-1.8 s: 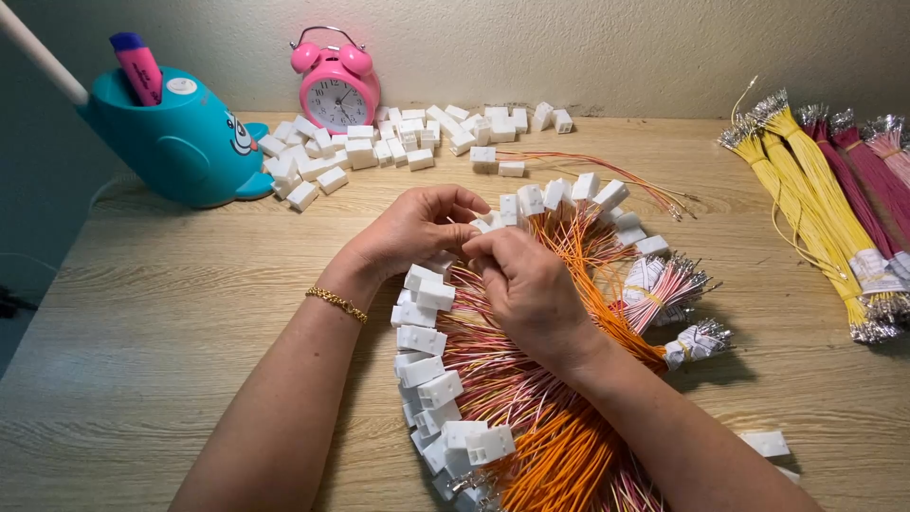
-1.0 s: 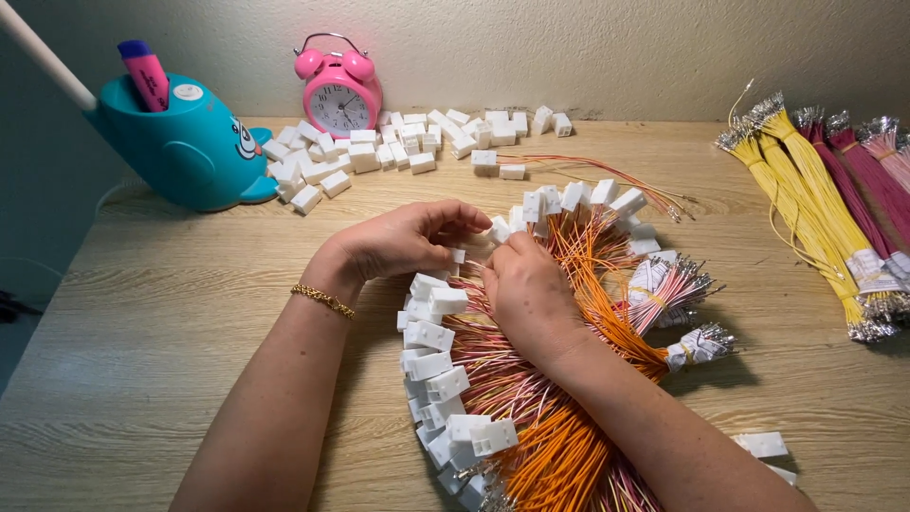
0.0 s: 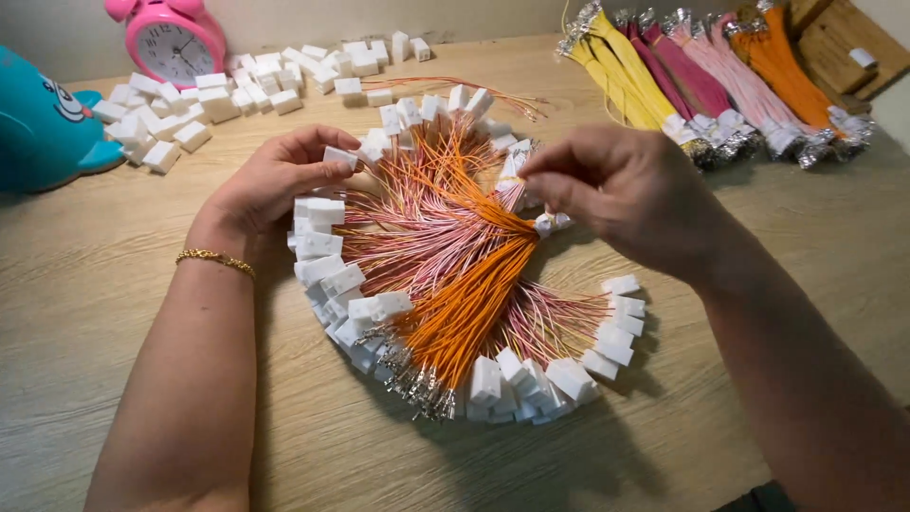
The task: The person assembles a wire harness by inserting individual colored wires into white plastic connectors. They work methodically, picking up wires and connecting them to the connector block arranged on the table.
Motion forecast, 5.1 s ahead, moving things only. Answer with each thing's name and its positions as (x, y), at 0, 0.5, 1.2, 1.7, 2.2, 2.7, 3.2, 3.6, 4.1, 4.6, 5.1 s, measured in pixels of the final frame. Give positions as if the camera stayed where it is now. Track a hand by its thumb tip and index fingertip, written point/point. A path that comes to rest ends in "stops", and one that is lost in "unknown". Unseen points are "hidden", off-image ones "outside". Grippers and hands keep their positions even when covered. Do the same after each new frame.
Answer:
orange wire with metal terminal: hidden (438, 288) (437, 296) (437, 292) (396, 175) (424, 221) (436, 246) (405, 274) (388, 285) (392, 288) (405, 187)
right hand: (539, 193)/(526, 186) (448, 277)/(451, 276) (441, 298)/(450, 286) (441, 294)/(449, 294) (400, 174)/(398, 179) (429, 227)/(430, 246) (441, 246)/(449, 266) (415, 267)/(406, 267) (391, 282)/(382, 279) (388, 284)/(386, 294) (411, 191)/(401, 201)

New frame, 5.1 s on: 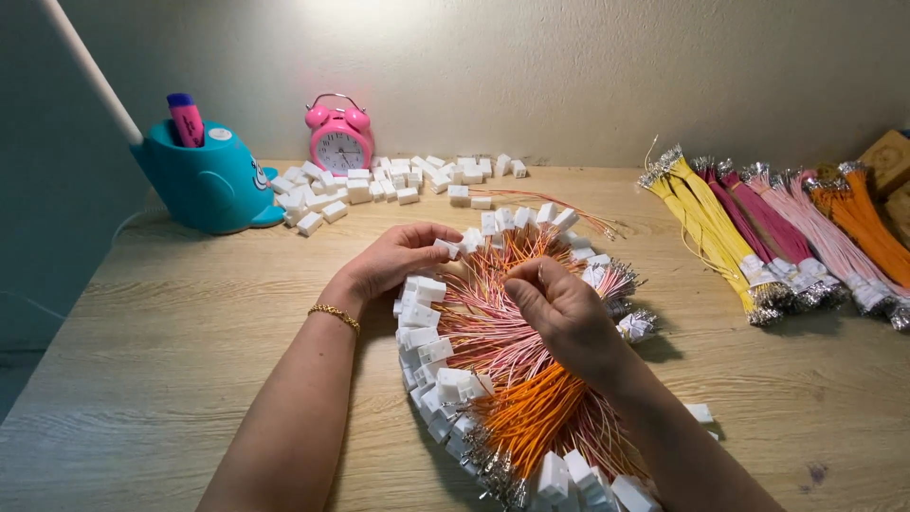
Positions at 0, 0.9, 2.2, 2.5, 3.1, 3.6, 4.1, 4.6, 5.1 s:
white plastic connector: (446, 247) (448, 249) (453, 257) (453, 251) (455, 254) (462, 247) stops
orange wire with metal terminal: (505, 282) (480, 246) (469, 252) (466, 250) (473, 249) (471, 257) hidden hidden hidden
left hand: (453, 258)/(466, 240) (448, 255)/(458, 241) (459, 261)/(466, 243) (455, 260)/(464, 238) (457, 262)/(465, 242) (454, 256)/(464, 227) (438, 264)/(447, 272) (442, 267)/(455, 252) (443, 244)/(454, 239)
right hand: (510, 286)/(498, 292) (475, 256)/(474, 274) (467, 255)/(472, 272) (473, 257)/(470, 261) (477, 248)/(478, 253) (475, 258)/(468, 262) (476, 256)/(470, 262) (474, 260)/(468, 264) (475, 258)/(470, 257)

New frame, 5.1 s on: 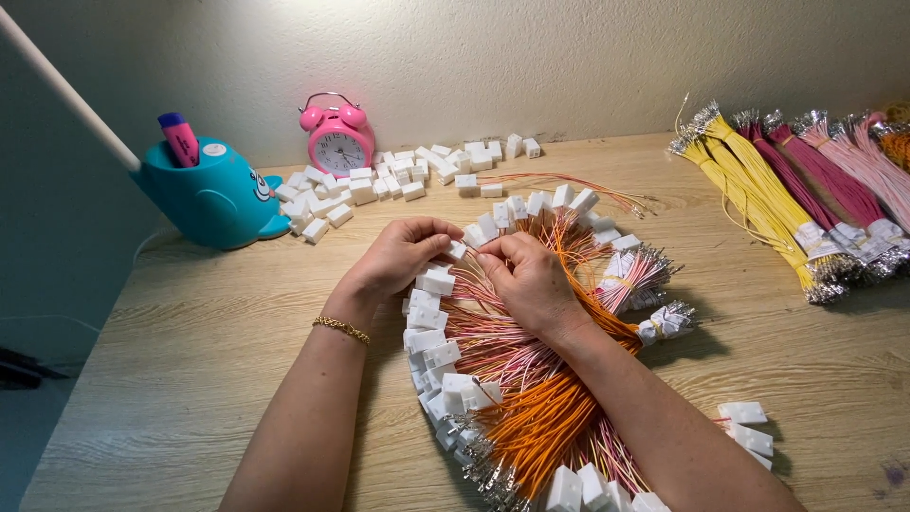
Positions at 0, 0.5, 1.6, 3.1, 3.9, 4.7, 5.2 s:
white plastic connector: (455, 249) (453, 249) (456, 249) (469, 250) (472, 243) (474, 241) hidden
left hand: (451, 240)/(463, 234) (447, 235)/(459, 234) (450, 236)/(460, 235) (467, 240)/(474, 231) (455, 248)/(470, 217) (457, 243)/(460, 237) (457, 245)/(469, 228)
right hand: (482, 255)/(477, 254) (483, 267)/(482, 272) (482, 263)/(486, 272) (482, 258)/(481, 263) (473, 268)/(472, 267) (480, 252)/(477, 265) (534, 277)/(517, 281)

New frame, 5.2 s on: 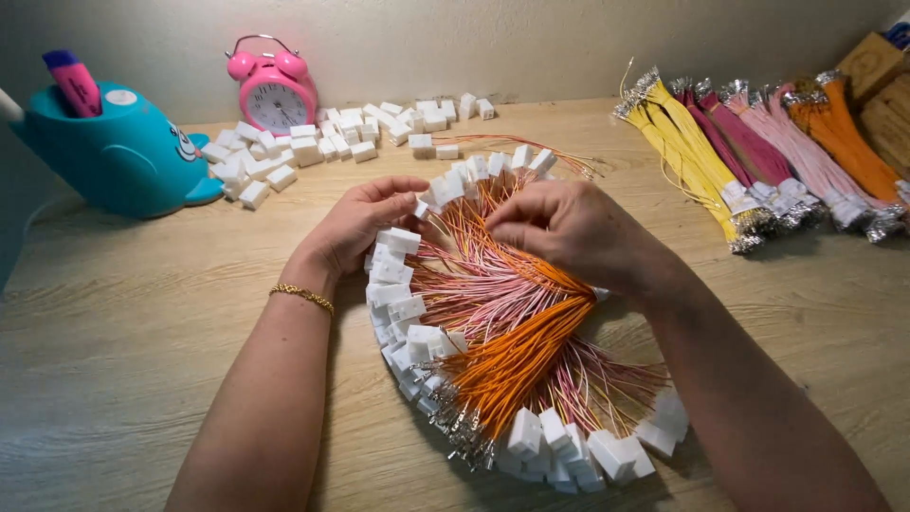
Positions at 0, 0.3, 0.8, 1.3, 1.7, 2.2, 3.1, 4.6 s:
small bunch of orange wires: hidden hidden (486, 338) (512, 324) (480, 345) (484, 346) (440, 194) (447, 202)
right hand: (502, 230)/(485, 235) (533, 249)/(524, 248) (494, 331)/(497, 340) (527, 321)/(519, 335) (487, 348)/(484, 358) (496, 338)/(488, 351) (435, 209)/(439, 209) (441, 221)/(447, 227)

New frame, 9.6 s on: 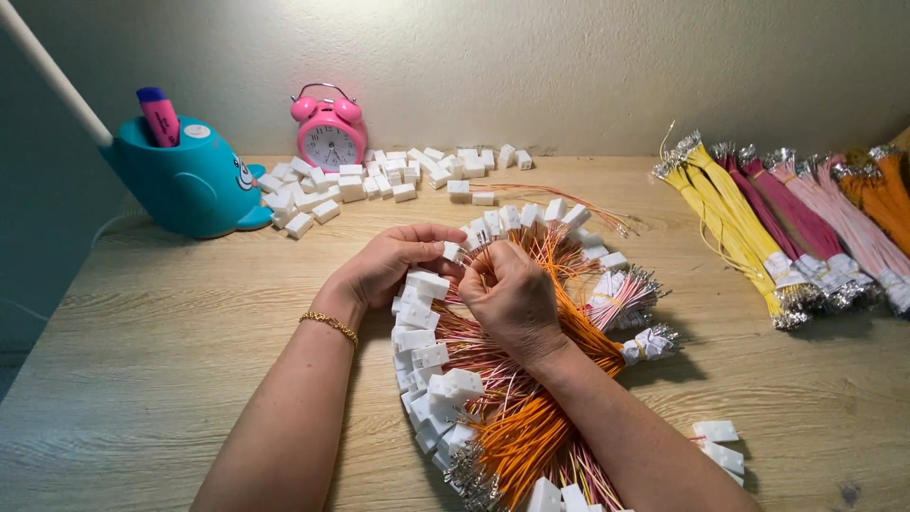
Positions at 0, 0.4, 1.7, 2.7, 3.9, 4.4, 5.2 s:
left hand: (443, 252)/(461, 239) (445, 247)/(457, 238) (448, 244)/(457, 233) (449, 241)/(458, 232) (449, 238)/(458, 215) (450, 247)/(461, 225) (463, 279)/(468, 280)
right hand: (478, 271)/(481, 278) (476, 267)/(480, 276) (475, 265)/(477, 272) (470, 265)/(475, 266) (479, 256)/(481, 258) (457, 267)/(452, 274) (476, 252)/(478, 261)

